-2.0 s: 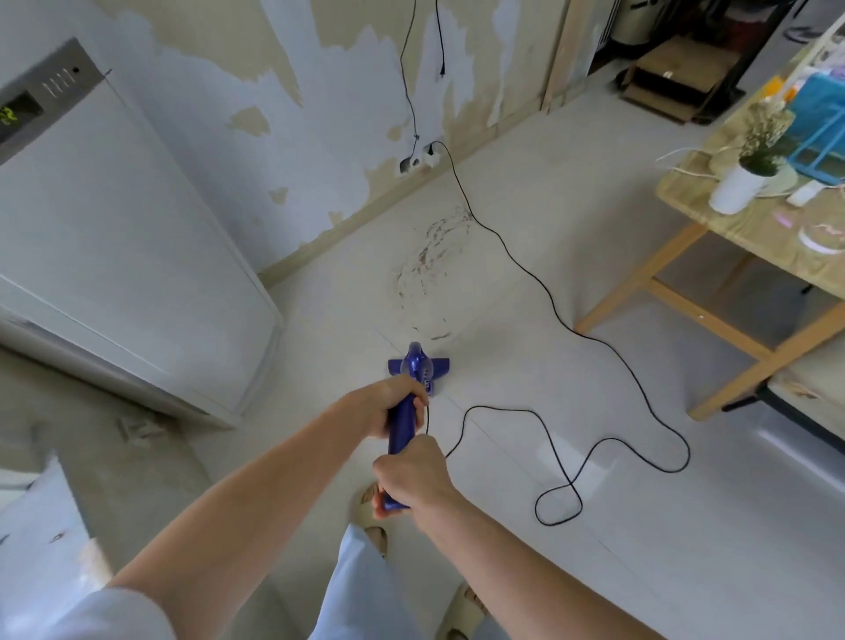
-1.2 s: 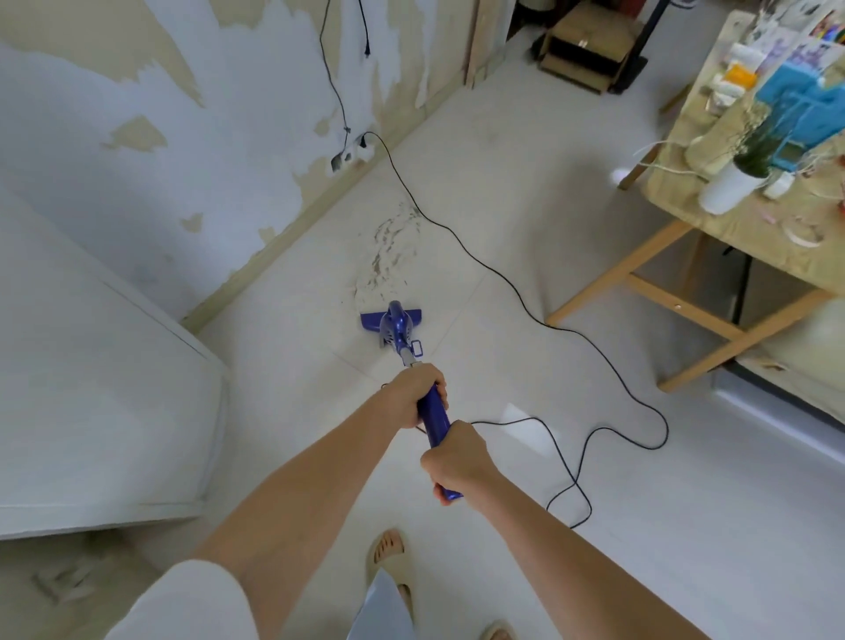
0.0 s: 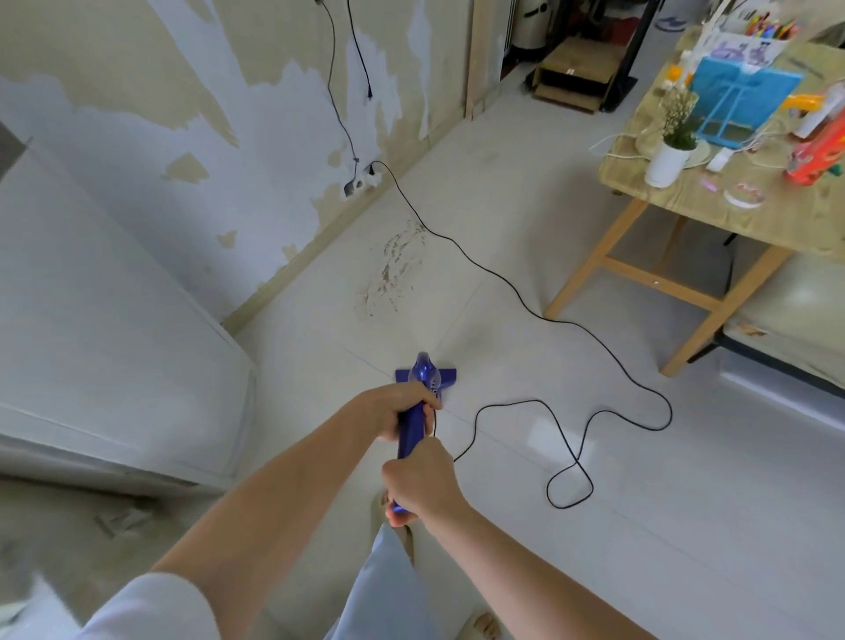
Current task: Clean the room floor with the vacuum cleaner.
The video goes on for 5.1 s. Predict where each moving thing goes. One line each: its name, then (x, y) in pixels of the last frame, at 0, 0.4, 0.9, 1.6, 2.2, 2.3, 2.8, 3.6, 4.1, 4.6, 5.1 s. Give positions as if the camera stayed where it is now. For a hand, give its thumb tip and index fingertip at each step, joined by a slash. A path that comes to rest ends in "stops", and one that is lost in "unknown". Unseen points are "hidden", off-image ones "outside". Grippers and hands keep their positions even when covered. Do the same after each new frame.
blue corded stick vacuum cleaner: (413, 417) (421, 322) (428, 304) (470, 403) (475, 369) (474, 352) (463, 284) (469, 315) (526, 385) (506, 371) (468, 332)
left hand: (439, 414)/(431, 406) (438, 324)/(433, 315) (444, 304)/(440, 296) (486, 401)/(486, 392) (489, 370)/(489, 360) (488, 354)/(487, 343) (475, 282)/(474, 276) (480, 313)/(481, 308) (534, 384)/(538, 377) (517, 366)/(516, 359) (475, 324)/(473, 320)
right hand: (400, 475)/(398, 457) (411, 364)/(415, 349) (420, 338)/(429, 328) (471, 459)/(467, 441) (456, 415)/(460, 398) (458, 398)/(461, 381) (449, 313)/(458, 305) (456, 351)/(463, 338) (531, 441)/(529, 428) (503, 416)/(505, 405) (478, 368)/(476, 357)

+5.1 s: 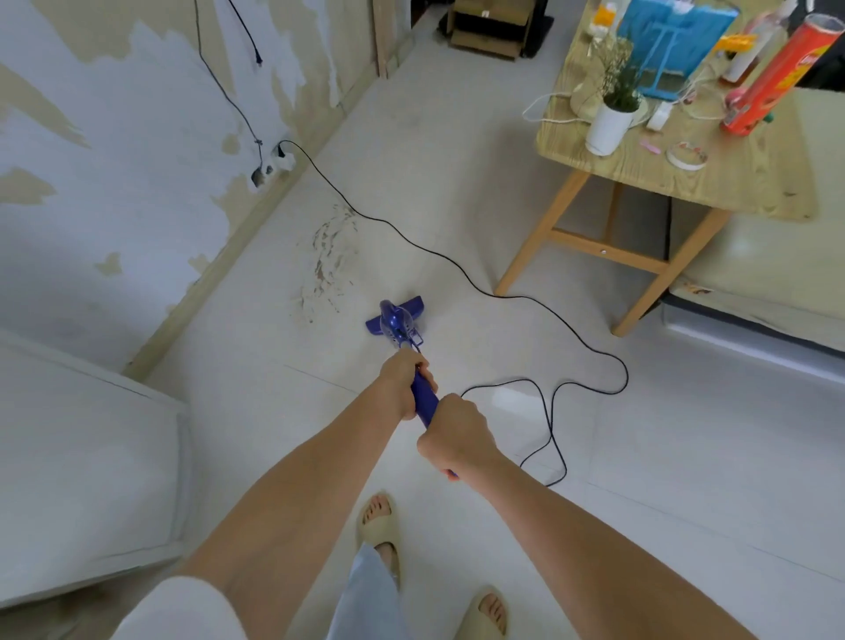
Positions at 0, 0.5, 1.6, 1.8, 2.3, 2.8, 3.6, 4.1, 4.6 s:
blue corded stick vacuum cleaner: (421, 389) (421, 400) (430, 444) (425, 490) (324, 483) (191, 393) (183, 339) (203, 361) (250, 425)
left hand: (427, 370)/(425, 369) (430, 387)/(427, 382) (428, 423)/(430, 425) (424, 463)/(423, 464) (339, 460)/(333, 450) (215, 377)/(209, 374) (202, 326)/(190, 322) (221, 346)/(214, 343) (273, 410)/(261, 408)
right hand: (440, 441)/(436, 427) (433, 463)/(429, 445) (460, 521)/(449, 508) (467, 571)/(457, 574) (332, 576)/(318, 548) (178, 459)/(175, 440) (176, 392)/(178, 379) (199, 414)/(201, 399) (274, 487)/(254, 478)

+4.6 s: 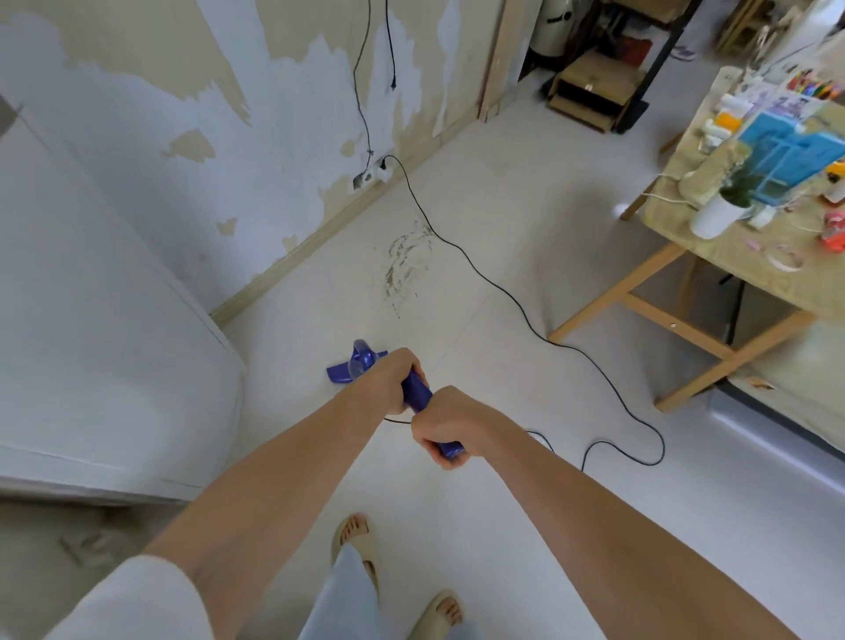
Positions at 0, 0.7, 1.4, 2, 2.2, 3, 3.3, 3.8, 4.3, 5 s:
blue corded stick vacuum cleaner: (413, 388) (452, 402) (380, 259) (387, 219) (398, 205) (382, 182) (381, 175) (414, 184) (374, 214) (357, 215)
left hand: (420, 382)/(419, 376) (454, 391)/(450, 386) (378, 256)/(379, 251) (380, 215)/(381, 217) (392, 205)/(387, 205) (376, 186)/(375, 179) (379, 180)/(377, 174) (410, 189)/(408, 183) (386, 225)/(379, 213) (370, 219)/(368, 210)
right hand: (435, 443)/(421, 430) (484, 452)/(477, 441) (397, 276)/(399, 268) (408, 222)/(406, 216) (423, 206)/(419, 201) (401, 182)/(399, 177) (403, 175)/(401, 173) (438, 184)/(436, 179) (386, 230)/(380, 228) (354, 239)/(359, 230)

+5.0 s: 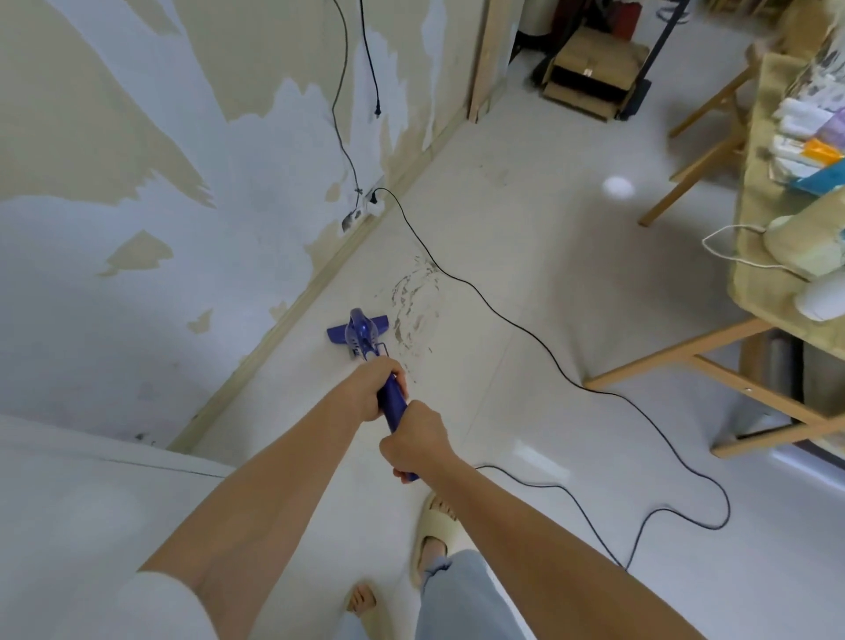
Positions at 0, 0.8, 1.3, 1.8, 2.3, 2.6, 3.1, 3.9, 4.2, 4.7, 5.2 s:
blue corded stick vacuum cleaner: (389, 393) (407, 310) (413, 323) (424, 407) (442, 408) (436, 349) (450, 274) (462, 297) (471, 339) (431, 555) (421, 581)
left hand: (403, 380)/(403, 381) (413, 302)/(413, 298) (415, 311)/(418, 309) (428, 390)/(425, 388) (447, 393)/(442, 390) (436, 335)/(434, 334) (442, 269)/(442, 267) (458, 292)/(457, 288) (465, 334)/(467, 328) (437, 527)/(434, 536) (442, 550)/(438, 550)
right hand: (394, 446)/(398, 422) (420, 347)/(419, 330) (427, 360)/(426, 345) (453, 459)/(443, 451) (472, 454)/(465, 438) (465, 381)/(458, 370) (487, 288)/(484, 284) (502, 317)/(496, 315) (517, 361)/(508, 353) (465, 614)/(460, 584) outside/(423, 629)

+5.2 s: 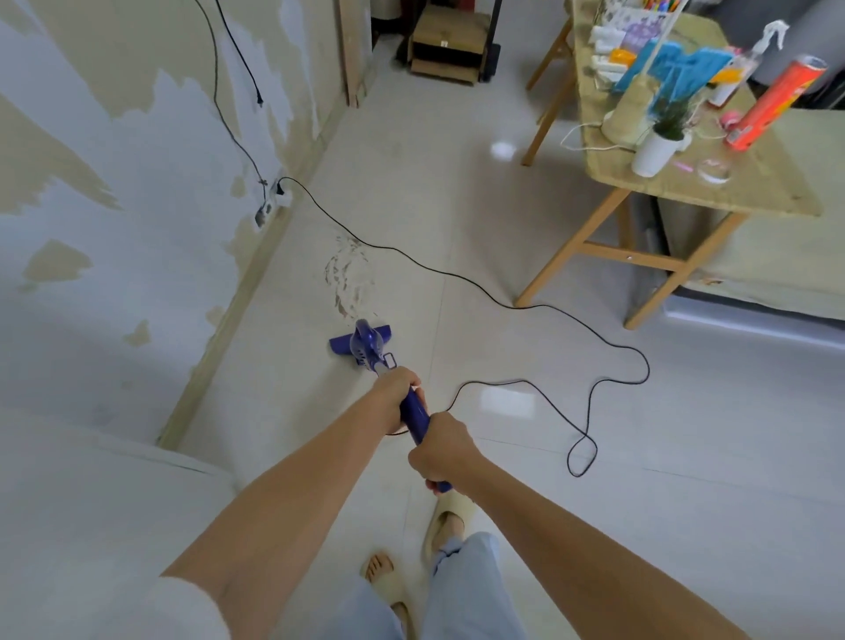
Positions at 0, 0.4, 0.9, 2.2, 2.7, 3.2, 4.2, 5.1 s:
blue corded stick vacuum cleaner: (411, 408) (406, 395) (401, 321) (397, 255) (411, 297) (433, 322) (367, 242) (400, 334)
left hand: (422, 389)/(418, 386) (419, 385)/(419, 383) (410, 305)/(406, 305) (401, 244)/(397, 243) (413, 287)/(414, 285) (438, 314)/(433, 304) (366, 234)/(366, 233) (416, 339)/(407, 326)
right hand: (421, 459)/(421, 437) (413, 447)/(416, 425) (399, 358)/(403, 347) (410, 279)/(408, 273) (427, 331)/(422, 320) (473, 366)/(460, 356) (388, 261)/(383, 254) (407, 375)/(406, 370)

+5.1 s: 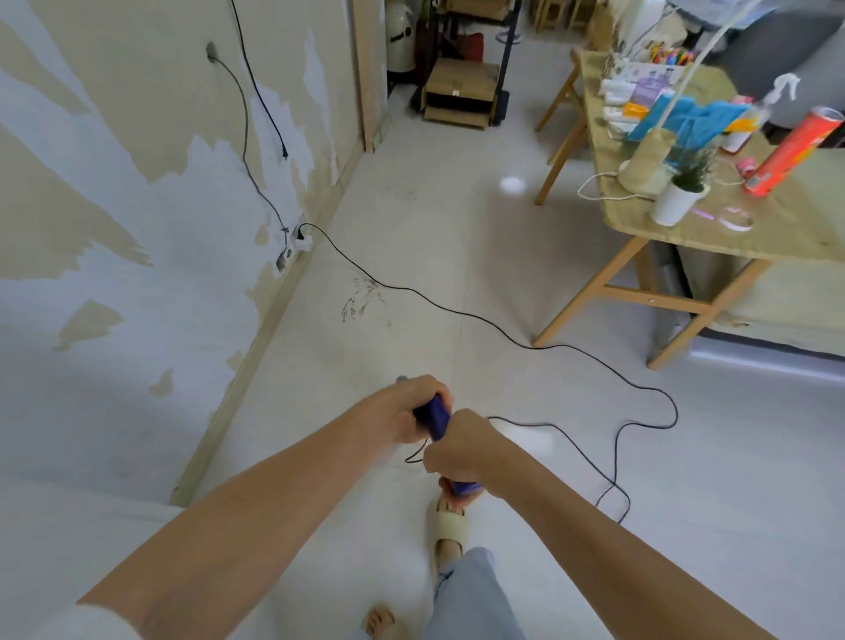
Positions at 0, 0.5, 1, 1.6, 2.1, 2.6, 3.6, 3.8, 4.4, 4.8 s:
blue corded stick vacuum cleaner: (432, 412) (412, 432) (438, 331) (454, 287) (455, 295) (467, 332) (503, 370) (490, 344) (482, 342) (511, 320)
left hand: (446, 412)/(437, 398) (432, 417)/(428, 420) (447, 322)/(449, 323) (458, 284)/(461, 279) (457, 288)/(458, 286) (476, 333)/(479, 326) (515, 367)/(513, 363) (500, 340)/(500, 336) (492, 343)/(493, 340) (513, 319)/(516, 313)
right hand: (442, 461)/(442, 457) (405, 483)/(412, 461) (440, 363)/(440, 352) (464, 313)/(461, 304) (465, 317)/(463, 309) (478, 364)/(476, 354) (496, 406)/(497, 395) (486, 378)/(487, 367) (477, 378)/(480, 369) (520, 357)/(520, 346)

